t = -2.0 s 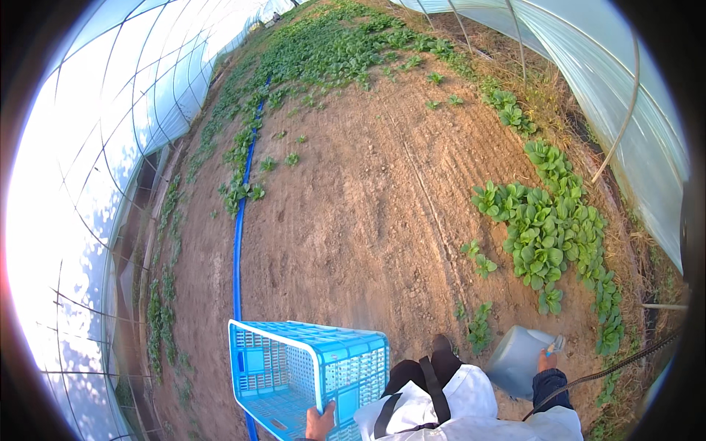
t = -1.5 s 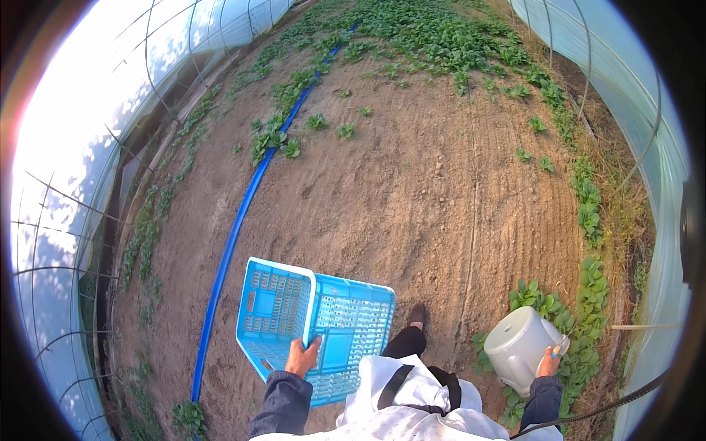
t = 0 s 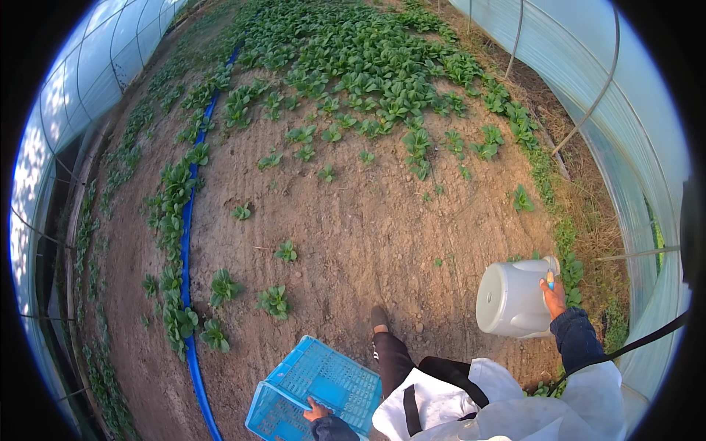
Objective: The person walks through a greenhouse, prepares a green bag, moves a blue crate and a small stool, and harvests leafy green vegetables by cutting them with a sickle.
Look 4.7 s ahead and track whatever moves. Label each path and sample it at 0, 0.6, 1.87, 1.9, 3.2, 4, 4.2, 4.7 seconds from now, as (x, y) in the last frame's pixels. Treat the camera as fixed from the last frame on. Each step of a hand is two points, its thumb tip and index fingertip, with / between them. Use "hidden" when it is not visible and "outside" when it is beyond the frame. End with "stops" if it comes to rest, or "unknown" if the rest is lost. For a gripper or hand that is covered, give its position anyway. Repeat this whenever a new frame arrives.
blue plastic crate: (314, 395) (313, 352) (308, 262) stops
small grey plastic stool: (514, 299) (511, 245) (423, 124) (426, 124) (427, 216) (429, 202) stops
sickle with blue handle: (550, 278) (537, 214) (454, 100) (456, 102) (422, 175) (488, 173) (490, 166) (510, 139)
left hand: (306, 396)/(316, 403) (292, 354)/(301, 362) (387, 106)/(389, 115) (394, 106)/(392, 115) (416, 217)/(403, 214) (456, 176)/(455, 182) (460, 190)/(457, 198) (424, 169)/(422, 171)
right hand: (541, 281)/(544, 290) (531, 219)/(536, 228) (451, 98)/(447, 105) (453, 99)/(450, 107) (434, 177)/(436, 176) (510, 173)/(506, 170) (511, 160)/(515, 164) (505, 142)/(507, 147)

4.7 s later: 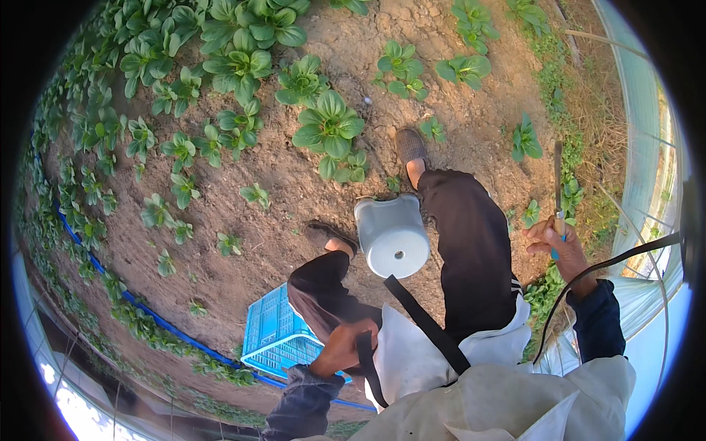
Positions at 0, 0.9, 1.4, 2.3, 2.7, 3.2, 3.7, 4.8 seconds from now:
sickle with blue handle: (558, 204) (372, 107) (350, 135) (351, 137) (345, 140) (358, 90) (367, 88) (362, 105)
bunch of bok choy: (329, 125) (309, 135) (315, 145) (318, 148) (319, 151) (350, 145) (372, 138) (368, 161)
left hand: (375, 343)/(373, 339) (325, 144)/(318, 129) (320, 157)/(316, 146) (318, 154)/(314, 149) (318, 154)/(311, 147) (340, 136)/(344, 133) (373, 124)/(366, 112) (380, 134)/(377, 135)
right hand: (545, 228)/(544, 232) (387, 119)/(391, 120) (365, 143)/(371, 142) (365, 145)/(372, 144) (359, 152)/(368, 154) (375, 112)/(368, 117) (382, 116)/(376, 111) (377, 131)/(374, 127)

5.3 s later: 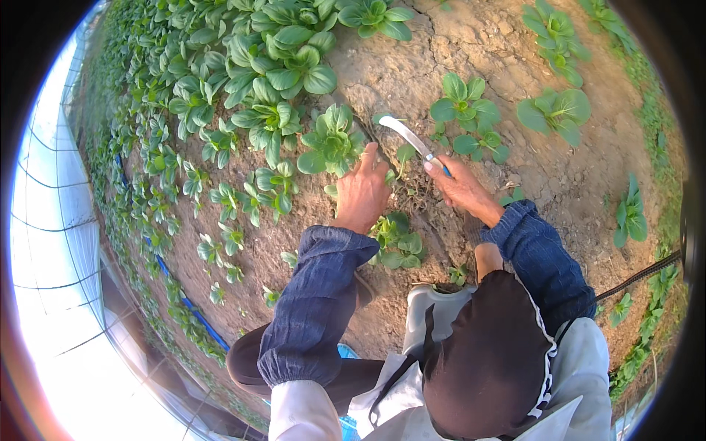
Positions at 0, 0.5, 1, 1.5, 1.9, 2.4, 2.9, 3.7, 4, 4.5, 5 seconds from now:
sickle with blue handle: (416, 141) (375, 158) (367, 161) (363, 155) (368, 163) (404, 132) (452, 112) (433, 138) (429, 128) (359, 122) (411, 167)
bunch of bok choy: (370, 190) (335, 184) (330, 186) (329, 185) (333, 186) (338, 195) (392, 218) (369, 229) (389, 231) (382, 243) (373, 242)
left hand: (382, 183)/(386, 164) (342, 179)/(338, 160) (328, 171)/(321, 158) (324, 171)/(318, 162) (326, 173)/(320, 165) (323, 174)/(323, 167) (384, 191)/(391, 182) (354, 200)/(360, 196) (373, 201)/(381, 192) (395, 221)/(370, 183) (374, 219)/(359, 206)
right hand: (427, 167)/(430, 175) (382, 174)/(391, 175) (381, 176)/(391, 172) (378, 171)/(388, 168) (385, 181)/(395, 179) (402, 172)/(411, 174) (444, 146)/(440, 147) (462, 198)/(455, 180) (443, 190)/(433, 178) (381, 199)/(402, 172) (435, 199)/(449, 194)

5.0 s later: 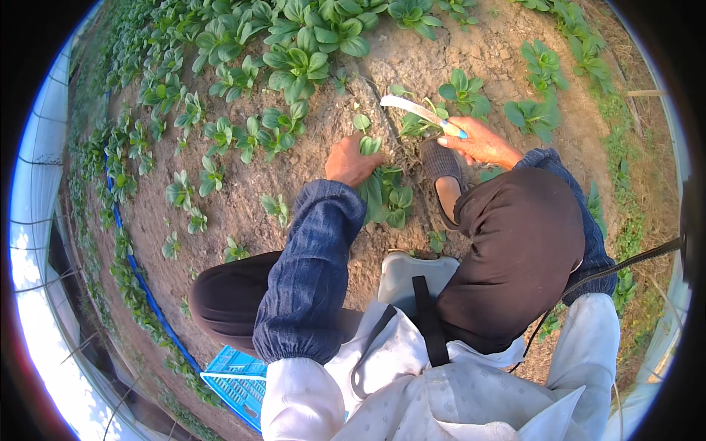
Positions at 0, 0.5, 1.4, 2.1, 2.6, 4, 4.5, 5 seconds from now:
sickle with blue handle: (426, 114) (405, 174) (419, 188) (371, 90) (354, 53) (315, 128) (310, 135) (321, 129)
bunch of bok choy: (373, 182) (381, 200) (370, 207) (362, 182) (343, 203) (287, 147) (283, 149) (288, 168)
left hand: (381, 157)/(366, 147) (383, 204)/(368, 197) (369, 196)/(360, 190) (369, 162)/(362, 139) (330, 160)/(330, 129) (289, 153)/(291, 141) (292, 156)/(290, 147) (289, 165)/(286, 161)
right hand: (442, 141)/(451, 143) (424, 181)/(432, 178) (430, 189)/(440, 186) (416, 118)/(416, 102) (397, 117)/(400, 112) (328, 137)/(339, 142) (319, 144)/(332, 153) (334, 139)/(347, 143)

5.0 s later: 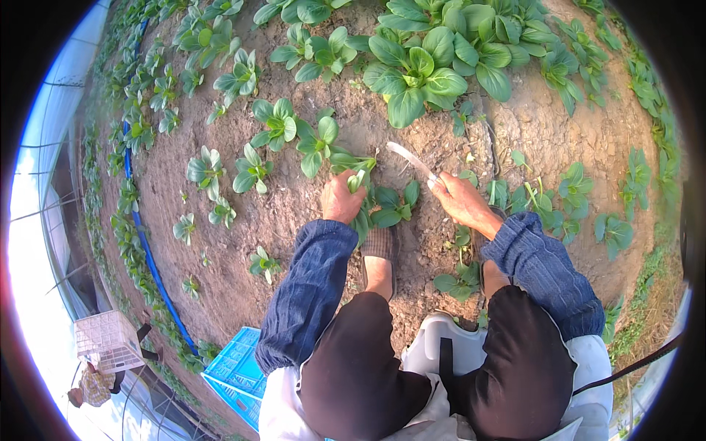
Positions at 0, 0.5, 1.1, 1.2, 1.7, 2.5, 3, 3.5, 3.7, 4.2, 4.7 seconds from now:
sickle with blue handle: (417, 163) (400, 173) (437, 122) (410, 109) (373, 73) (386, 267) (491, 150) (502, 137) (490, 117) (436, 102) (434, 100)
bunch of bok choy: (357, 190) (362, 189) (370, 212) (361, 222) (385, 261) (366, 346) (362, 397) (404, 147) (410, 107) (380, 97) (381, 98)
left hand: (360, 187)/(356, 179) (366, 195)/(362, 183) (374, 199)/(368, 191) (379, 203)/(374, 193) (419, 254)/(384, 212) (406, 328)/(378, 290) (362, 392)/(333, 343) (444, 166)/(449, 152) (443, 118)/(447, 110) (384, 112)/(391, 99) (386, 119)/(393, 102)
right hand: (432, 186)/(441, 191) (411, 189)/(422, 191) (442, 167)/(440, 165) (422, 168)/(422, 161) (420, 193)/(435, 170) (472, 295)/(498, 274) (516, 208)/(528, 188) (505, 160)/(506, 162) (494, 138)/(495, 144) (443, 119)/(449, 130) (442, 118)/(448, 129)

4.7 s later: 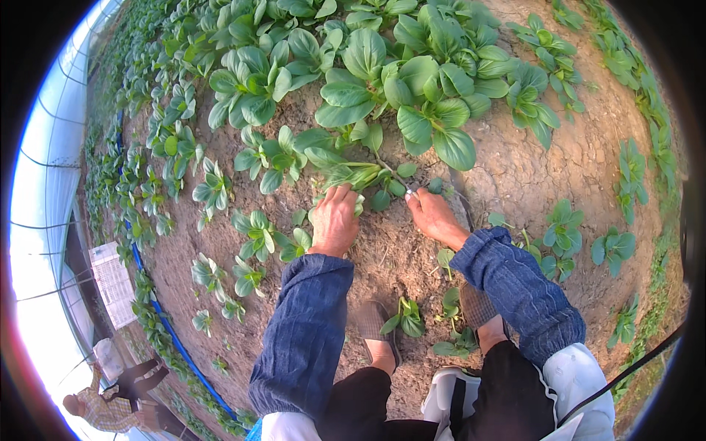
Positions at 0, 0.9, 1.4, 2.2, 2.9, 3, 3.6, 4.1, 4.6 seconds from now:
sickle with blue handle: (396, 178) (418, 162) (410, 170) (401, 176) (378, 164) (377, 158) (366, 155) (349, 165) (328, 166)
bunch of bok choy: (342, 194) (375, 261) (392, 270) (307, 171) (306, 184) (305, 183) (347, 248) (355, 242) (292, 201)
left hand: (352, 215)/(354, 196) (365, 250)/(368, 241) (396, 249)/(393, 223) (350, 170)/(357, 152) (342, 188)/(343, 167) (342, 186)/(340, 167) (357, 244)/(351, 225) (368, 232)/(350, 203) (295, 201)/(289, 169)
right hand: (408, 197)/(417, 202) (429, 216)/(420, 199) (415, 223)/(419, 209) (399, 185)/(404, 195) (381, 172)/(389, 182) (384, 172)/(388, 190) (382, 190)/(379, 186) (364, 195)/(364, 202) (343, 180)/(354, 189)

